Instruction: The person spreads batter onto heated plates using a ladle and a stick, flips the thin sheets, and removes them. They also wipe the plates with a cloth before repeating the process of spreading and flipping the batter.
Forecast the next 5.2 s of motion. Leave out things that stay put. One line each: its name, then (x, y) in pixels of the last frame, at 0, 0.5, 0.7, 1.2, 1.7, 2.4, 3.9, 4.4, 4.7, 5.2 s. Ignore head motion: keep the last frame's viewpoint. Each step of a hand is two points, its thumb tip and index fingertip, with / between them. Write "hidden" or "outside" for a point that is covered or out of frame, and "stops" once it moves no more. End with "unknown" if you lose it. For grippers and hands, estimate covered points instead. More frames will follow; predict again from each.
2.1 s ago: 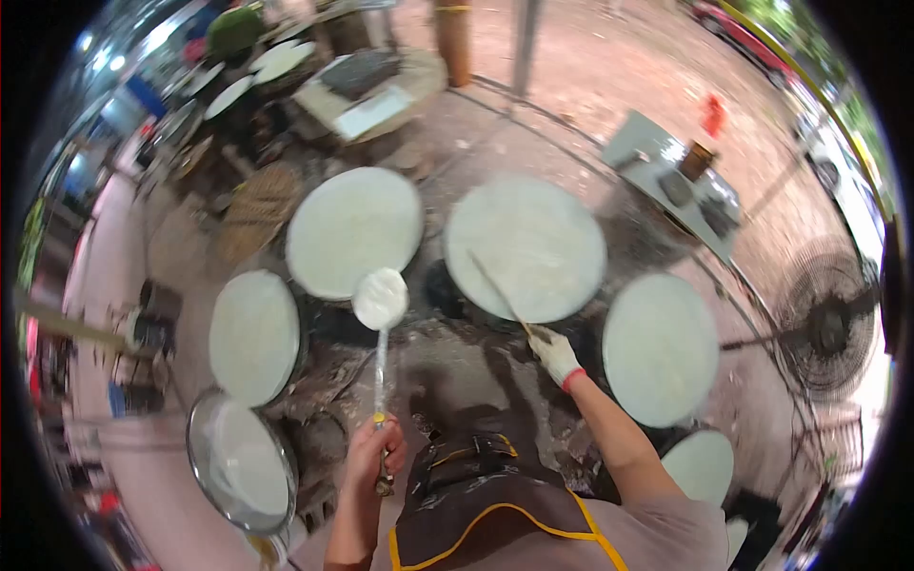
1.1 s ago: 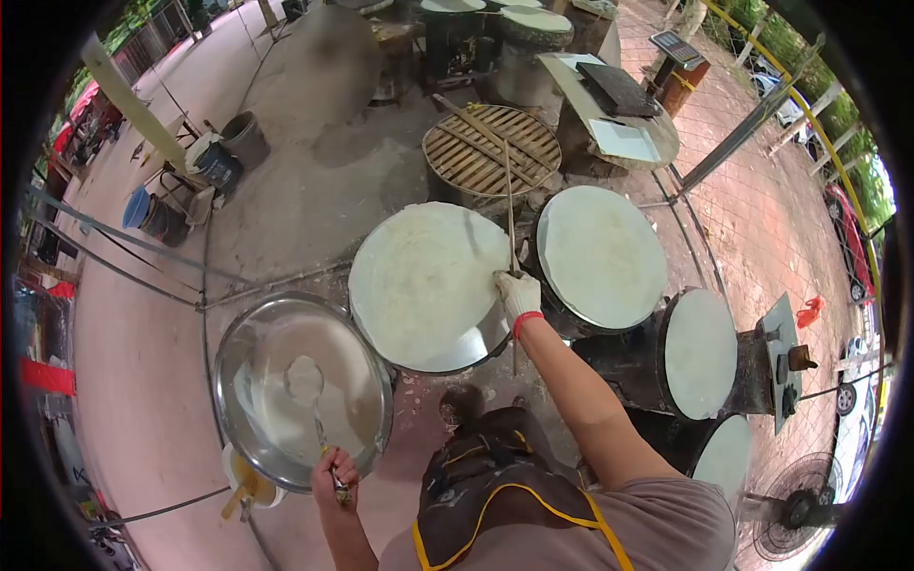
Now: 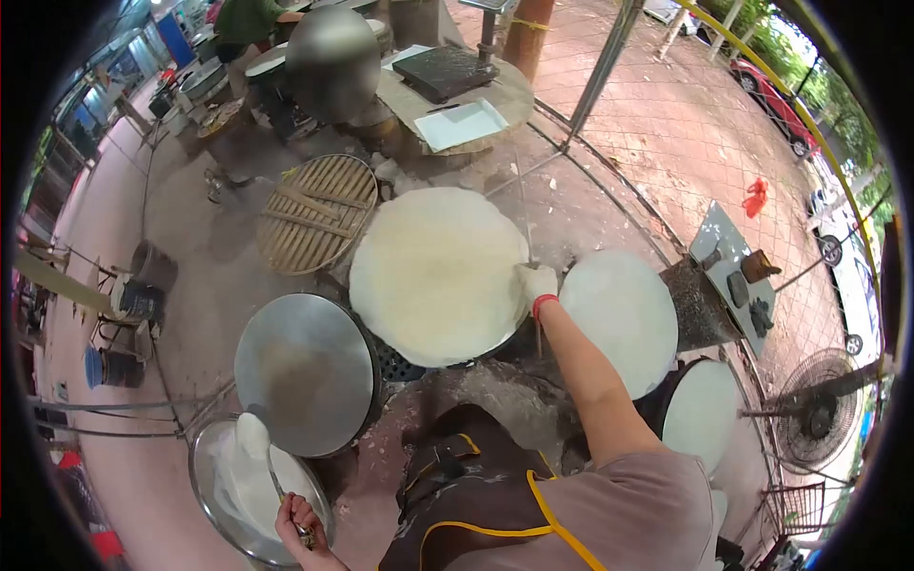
metal ladle: (266, 457) (258, 470) (247, 480) (228, 486) (228, 488) (234, 468) (260, 493) (379, 422) (438, 367) (378, 435)
long wooden spreading stick: (533, 271) (526, 252) (428, 207) (260, 102) (304, 260) (246, 505) (332, 532) (394, 493) (463, 440) (427, 474)
thin round cooked sheet: (438, 276) (444, 276) (392, 283) (324, 198) (308, 209) (314, 213) stops
thin round cooked sheet: (439, 272) (425, 270) (417, 270) hidden hidden hidden hidden hidden hidden hidden
left hand: (285, 498)/(289, 502) (278, 505)/(282, 510) (269, 509)/(271, 514) (254, 514)/(256, 516) (256, 513)/(259, 515) (250, 508)/(265, 507) (280, 542)/(291, 551) (400, 445)/(415, 453) (433, 423)/(451, 421) (381, 490)/(400, 487)
right hand: (517, 266)/(522, 269) (514, 270)/(524, 270) (432, 254)/(444, 241) (287, 129)/(292, 116) (319, 244)/(314, 241) (263, 506)/(247, 471) (352, 437)/(364, 432) (702, 328)/(700, 327) (743, 287)/(748, 294) (741, 283)/(738, 279)

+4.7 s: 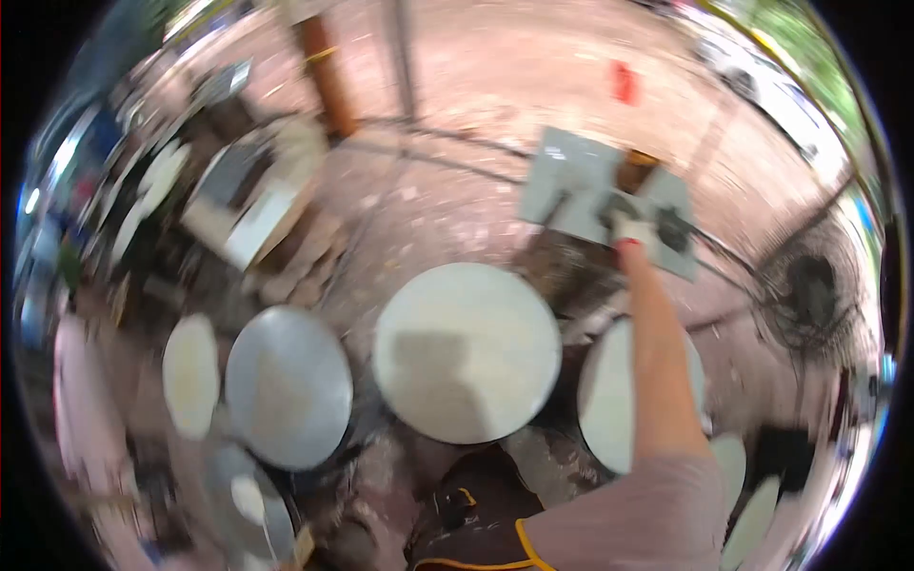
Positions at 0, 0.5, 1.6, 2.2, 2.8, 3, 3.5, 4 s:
metal ladle: (253, 505) (252, 555) outside outside outside outside outside outside
long wooden spreading stick: (300, 550) outside outside outside outside outside outside outside
dark wiping cloth: (617, 210) (612, 206) (258, 330) (248, 468) (321, 466) (320, 396) (207, 385) (198, 471)
left hand: (268, 544)/(280, 540) outside outside outside outside outside outside outside
right hand: (613, 218)/(630, 217) (616, 207)/(611, 203) (261, 337)/(259, 317) (270, 478)/(256, 476) (337, 480)/(319, 460) (323, 407)/(326, 384) (215, 391)/(206, 378) (206, 475)/(198, 466)

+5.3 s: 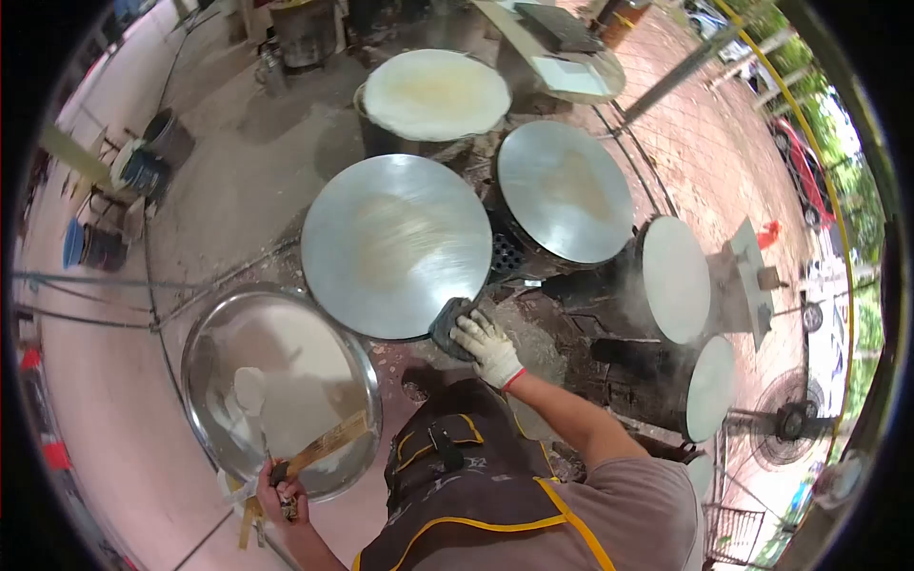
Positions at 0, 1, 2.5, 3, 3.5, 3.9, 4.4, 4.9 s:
metal ladle: (258, 418) (497, 357) (324, 445) (278, 418) (145, 420) (184, 459) (176, 484) (206, 426)
long wooden spreading stick: (303, 460) (520, 409) (369, 395) (316, 390) (234, 437) (248, 431) (268, 430) (310, 383)
dark wiping cloth: (456, 327) (639, 354) hidden hidden hidden hidden hidden hidden
left hand: (262, 463)/(271, 460) (490, 403)/(498, 405) (375, 485)/(378, 488) (317, 458)/(311, 457) (221, 478)/(220, 479) (244, 508)/(243, 512) (249, 532)/(254, 543) (298, 498)/(299, 505)
right hand: (474, 354)/(455, 331) (673, 352)/(664, 344) (413, 413)/(401, 394) (325, 394)/(333, 393) (225, 438)/(228, 431) (265, 446)/(268, 431) (295, 448)/(290, 424) (353, 404)/(343, 387)

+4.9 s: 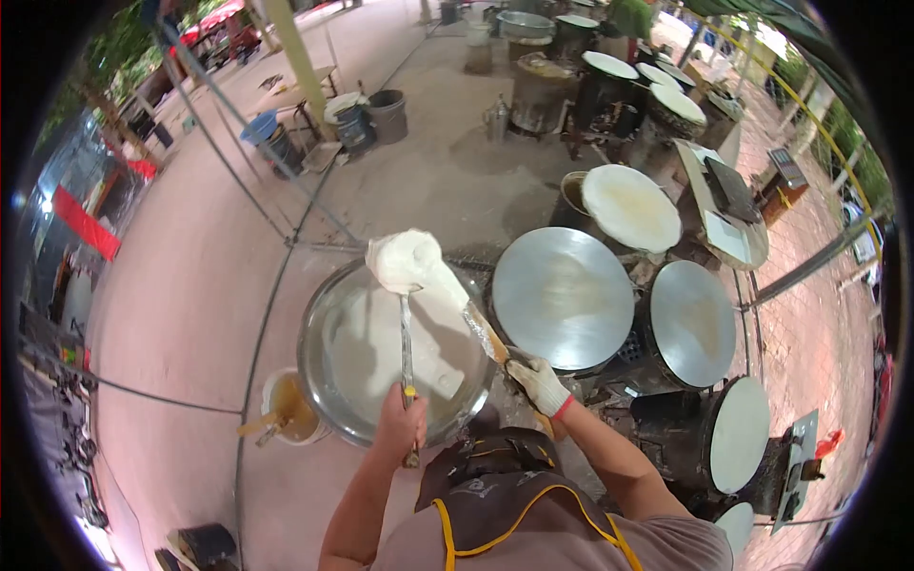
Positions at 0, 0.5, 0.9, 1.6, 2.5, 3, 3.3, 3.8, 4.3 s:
metal ladle: (404, 300) (669, 356) (773, 325) (723, 303) (709, 276) (689, 272) (684, 266) (698, 231) (664, 263)
long wooden spreading stick: (486, 334) (670, 372) (721, 402) (715, 361) (714, 339) (714, 329) (708, 324) (720, 339) (730, 324)
left hand: (426, 396)/(420, 403) (648, 388)/(643, 395) (750, 366)/(749, 363) (692, 320)/(693, 313) (669, 290)/(679, 275) (641, 280)/(657, 268) (641, 294)/(649, 281) (683, 293)/(681, 291) (659, 321)/(655, 318)
right hand: (510, 363)/(503, 353) (675, 400)/(672, 386) (720, 430)/(723, 416) (714, 373)/(712, 374) (714, 344)/(711, 345) (716, 345)/(713, 344) (712, 337)/(707, 336) (725, 343)/(718, 343) (728, 329)/(720, 328)

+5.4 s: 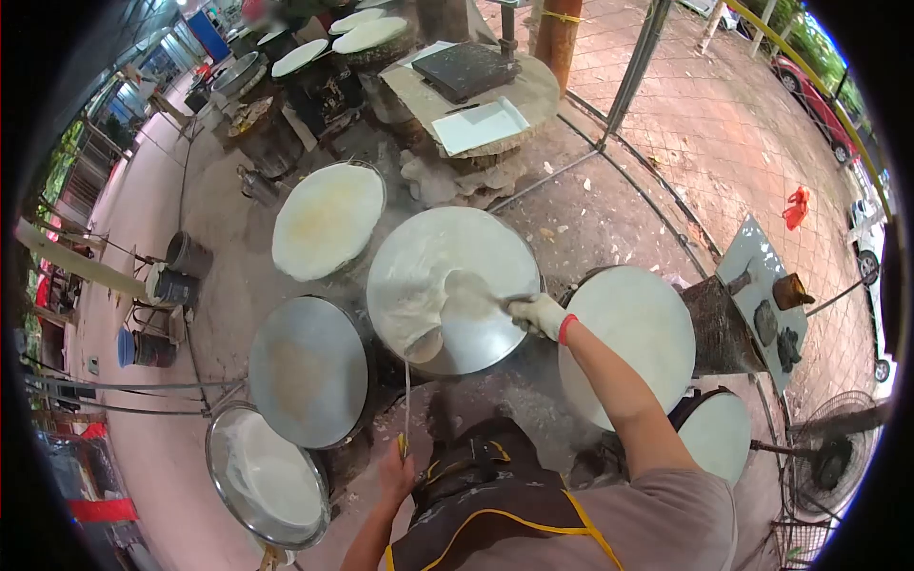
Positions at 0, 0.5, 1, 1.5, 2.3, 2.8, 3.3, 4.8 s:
metal ladle: (411, 365) (270, 357) (236, 424) (251, 428) (361, 425) (370, 417) (377, 405) (395, 364)
long wooden spreading stick: (507, 303) (437, 395) (403, 386) (442, 385) (483, 390) (507, 337) (521, 356) (471, 379)
left hand: (411, 456)/(402, 440) (311, 465)/(311, 451) (264, 496)/(266, 486) (277, 501)/(280, 490) (384, 514)/(386, 500) (371, 500)/(375, 488) (371, 478)/(377, 471) (382, 435)/(389, 432)
right hand: (505, 316)/(502, 317) (437, 413)/(440, 402) (398, 398)/(409, 393) (427, 403)/(438, 398) (499, 415)/(503, 404) (510, 355)/(513, 339) (515, 365)/(520, 353) (483, 390)/(482, 376)

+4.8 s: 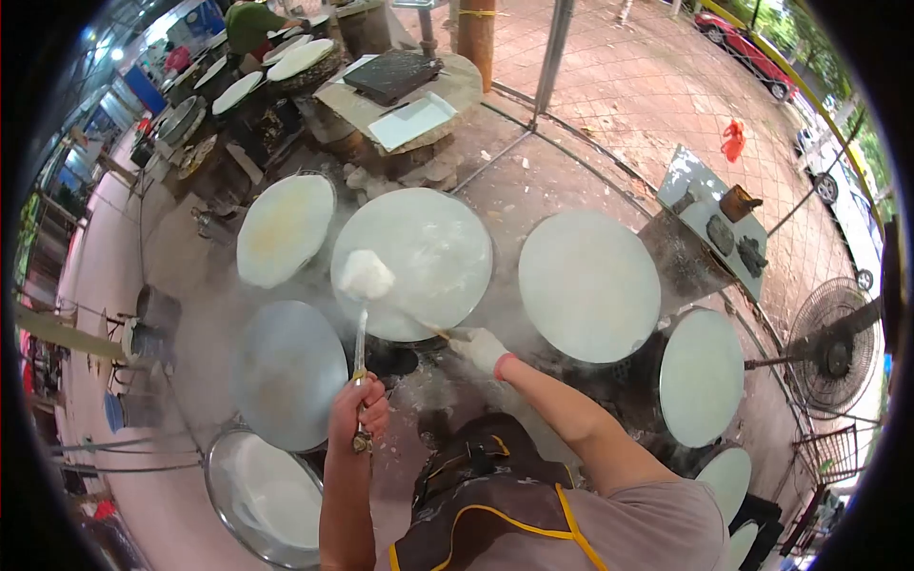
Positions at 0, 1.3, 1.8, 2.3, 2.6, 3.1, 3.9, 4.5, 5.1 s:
metal ladle: (363, 307) (239, 362) (233, 377) (231, 394) (232, 407) (229, 426) (239, 500) (264, 511) (264, 522)
long wooden spreading stick: (443, 334) (309, 392) (290, 384) (293, 374) (279, 369) (272, 390) (288, 393) (306, 408) (326, 424)
left hand: (362, 383)/(368, 378) (254, 411)/(247, 402) (243, 440)/(232, 419) (240, 461)/(228, 439) (246, 475)/(233, 453) (262, 491)/(254, 479) (281, 527)/(276, 520) (304, 539)/(302, 532) (296, 554)/(296, 545)
right hand: (456, 341)/(452, 330) (310, 402)/(322, 392) (298, 394)/(307, 388) (296, 385)/(306, 379) (275, 384)/(284, 379) (276, 392)/(283, 389) (289, 377)/(288, 377) (305, 354)/(304, 356) (338, 427)/(342, 424)

